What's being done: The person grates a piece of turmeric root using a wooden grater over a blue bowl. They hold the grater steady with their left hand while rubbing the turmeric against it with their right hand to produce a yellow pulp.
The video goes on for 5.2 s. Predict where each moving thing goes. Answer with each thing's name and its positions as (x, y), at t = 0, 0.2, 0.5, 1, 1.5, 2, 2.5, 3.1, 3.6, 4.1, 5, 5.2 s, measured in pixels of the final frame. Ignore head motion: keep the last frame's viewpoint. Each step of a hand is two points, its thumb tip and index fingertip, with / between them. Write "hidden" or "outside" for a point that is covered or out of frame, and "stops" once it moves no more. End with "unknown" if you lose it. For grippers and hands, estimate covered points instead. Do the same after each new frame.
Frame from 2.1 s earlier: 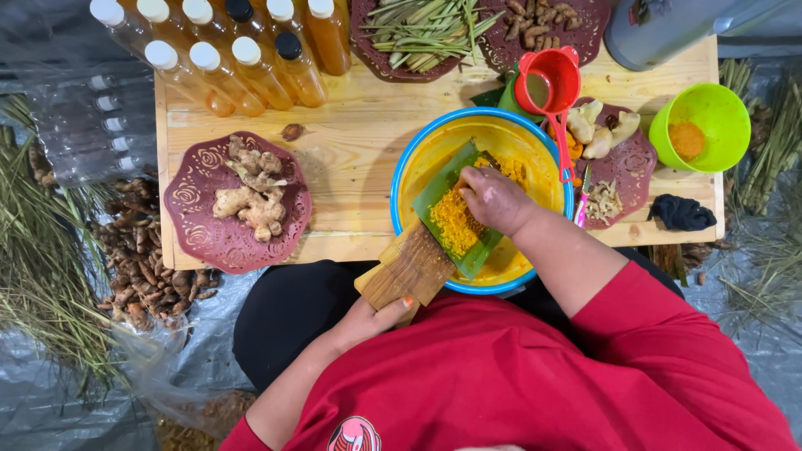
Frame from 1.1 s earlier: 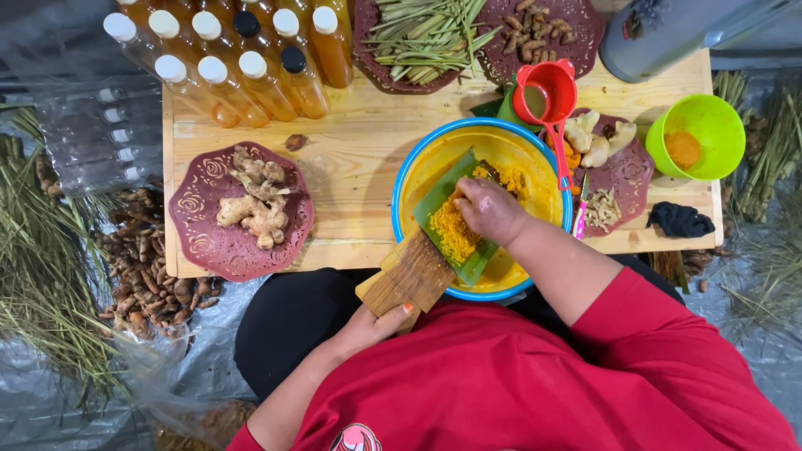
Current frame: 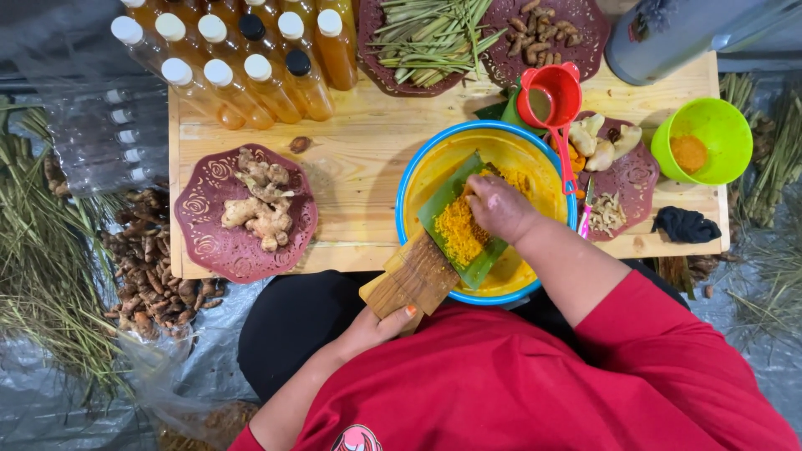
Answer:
right hand: (472, 196)/(470, 200) (478, 192)/(473, 193) (480, 192)/(477, 194) (477, 190)/(474, 190) (488, 193)/(484, 185) (475, 201)/(473, 195) (479, 190)/(477, 176) (511, 205)/(486, 188) (510, 207)/(487, 186) (508, 198)/(490, 179) (521, 211)/(519, 205) (519, 224)/(510, 220)

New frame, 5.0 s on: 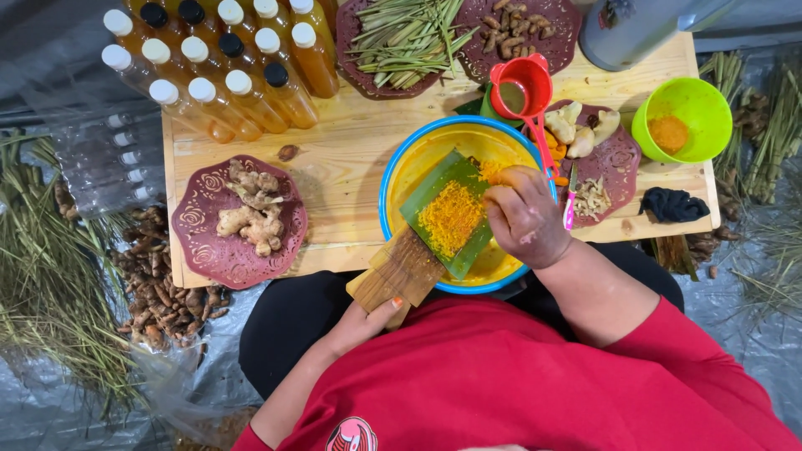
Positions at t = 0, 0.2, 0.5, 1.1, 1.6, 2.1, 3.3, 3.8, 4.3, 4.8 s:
wooden grater with banana leaf: (422, 242) (428, 238) (436, 232) (456, 226) (446, 240) (435, 239) (432, 242) (427, 233) (416, 242) (425, 244)
long peeled pale root piece: (605, 127) (605, 127) (605, 127) (632, 110) (595, 126) (611, 102) (513, 194) (462, 214) (466, 203) (453, 227)
left hand: (404, 300)/(405, 273) (402, 299)/(402, 275) (397, 295)/(405, 272) (360, 253)/(401, 240) (345, 259)/(394, 250) (344, 254)/(389, 247) (362, 256)/(381, 250) (326, 262)/(367, 246) (333, 270)/(375, 254) (348, 273)/(381, 259)
right hand: (488, 198)/(485, 193) (493, 212)/(484, 209) (498, 226)/(503, 197) (667, 121)/(667, 112) (632, 116)/(651, 103) (658, 102)/(658, 87) (533, 215)/(524, 183) (470, 235)/(452, 210) (466, 222)/(449, 205) (448, 244)/(431, 233)

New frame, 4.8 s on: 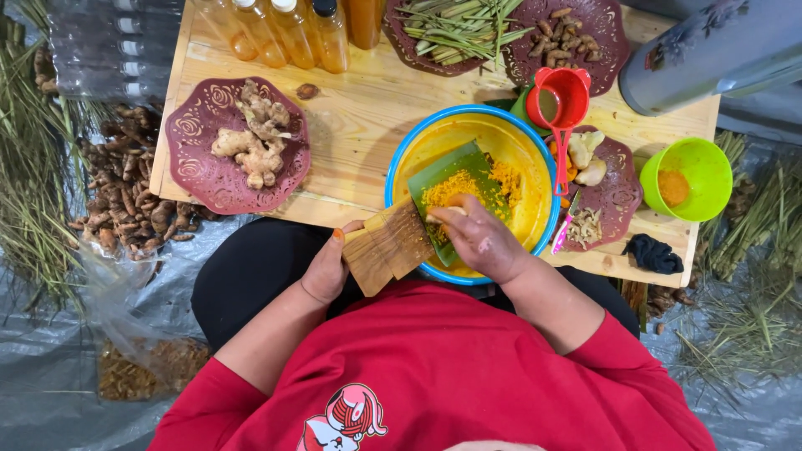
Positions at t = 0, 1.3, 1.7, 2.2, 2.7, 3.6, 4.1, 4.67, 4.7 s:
long peeled pale root piece: (447, 215) (456, 195) (462, 209) (495, 206) (489, 219) (478, 206) (505, 176) (475, 179) (491, 170)
left hand: (337, 225)/(373, 223) (366, 233)/(390, 224) (378, 242)/(394, 219) (376, 243)/(396, 220) (375, 243)/(399, 220) (373, 241)/(397, 226) (372, 238)/(399, 231) (385, 245)/(407, 233) (386, 246)/(407, 233)
right hand: (445, 225)/(431, 210) (458, 202)/(447, 185) (459, 217)/(450, 197) (492, 217)/(489, 196) (484, 228)/(482, 205) (475, 213)/(475, 195) (501, 186)/(507, 168) (474, 182)/(477, 171) (483, 175)/(488, 165)

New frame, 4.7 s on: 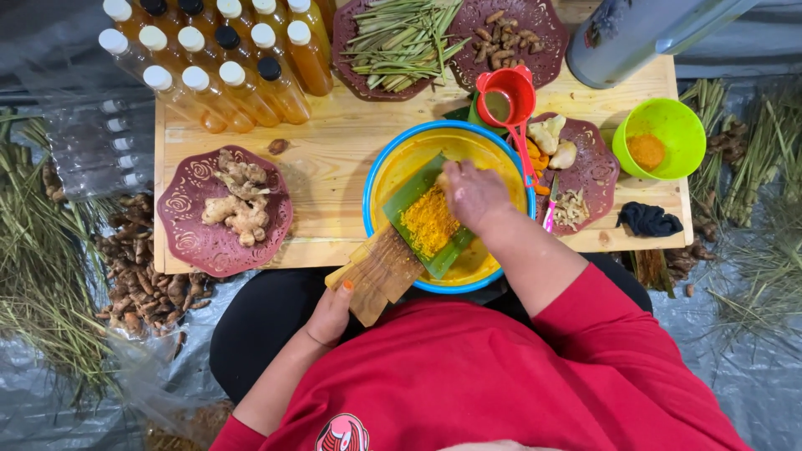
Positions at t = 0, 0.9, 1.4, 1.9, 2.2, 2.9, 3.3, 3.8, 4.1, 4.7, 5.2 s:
long peeled pale root piece: (446, 182) (455, 227) (472, 202) (457, 200) (451, 201) (439, 192) (452, 184) (421, 210) (439, 199) (450, 198) (449, 209)
right hand: (440, 188)/(444, 177) (455, 235)/(449, 218) (469, 214)/(472, 197) (455, 206)/(455, 195) (450, 203)/(451, 190) (437, 201)/(440, 192) (449, 189)/(456, 175) (418, 216)/(415, 205) (435, 208)/(437, 197) (447, 204)/(447, 190) (446, 216)/(444, 203)

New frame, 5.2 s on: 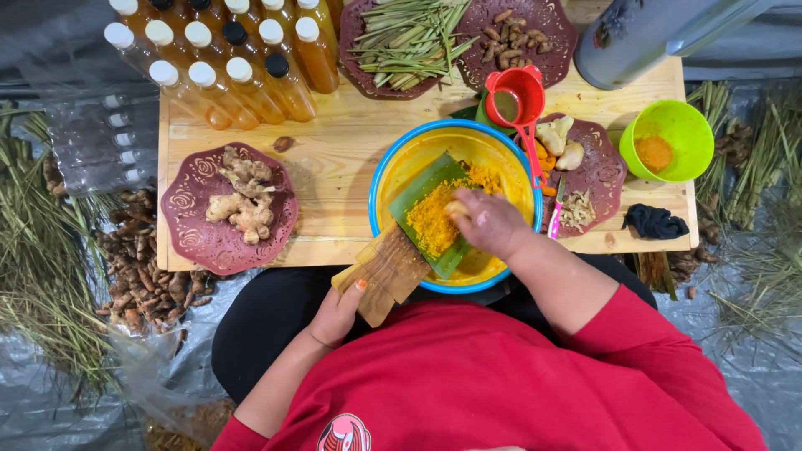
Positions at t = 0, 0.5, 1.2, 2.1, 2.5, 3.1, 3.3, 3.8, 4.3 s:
long peeled pale root piece: (457, 209) (449, 238) (454, 244) (449, 254) (441, 237) (448, 248) (454, 238) (422, 217) (451, 227)
right hand: (454, 216)/(452, 203) (443, 246)/(442, 226) (450, 254)/(447, 233) (447, 265)/(440, 247) (436, 244)/(429, 223) (444, 254)/(435, 239) (451, 242)/(443, 227) (420, 226)/(414, 206) (447, 235)/(443, 217)

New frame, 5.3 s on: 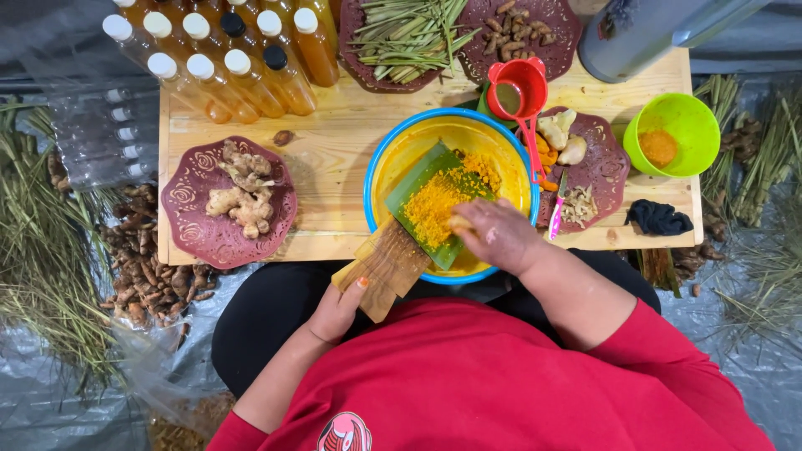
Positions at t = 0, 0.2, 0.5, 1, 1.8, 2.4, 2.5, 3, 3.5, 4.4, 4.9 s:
long peeled pale root piece: (460, 222) (469, 209) (460, 202) (449, 186) (432, 205) (462, 206) (455, 225) (471, 199) (439, 209) (453, 161) hidden
right hand: (455, 231)/(451, 215) (467, 219)/(470, 203) (455, 209)/(452, 193) (445, 194)/(446, 182) (428, 208)/(424, 193) (461, 215)/(456, 197) (452, 231)/(447, 211) (468, 210)/(474, 191) (435, 215)/(431, 198) (453, 169)/(456, 149) (406, 204)/(402, 196)

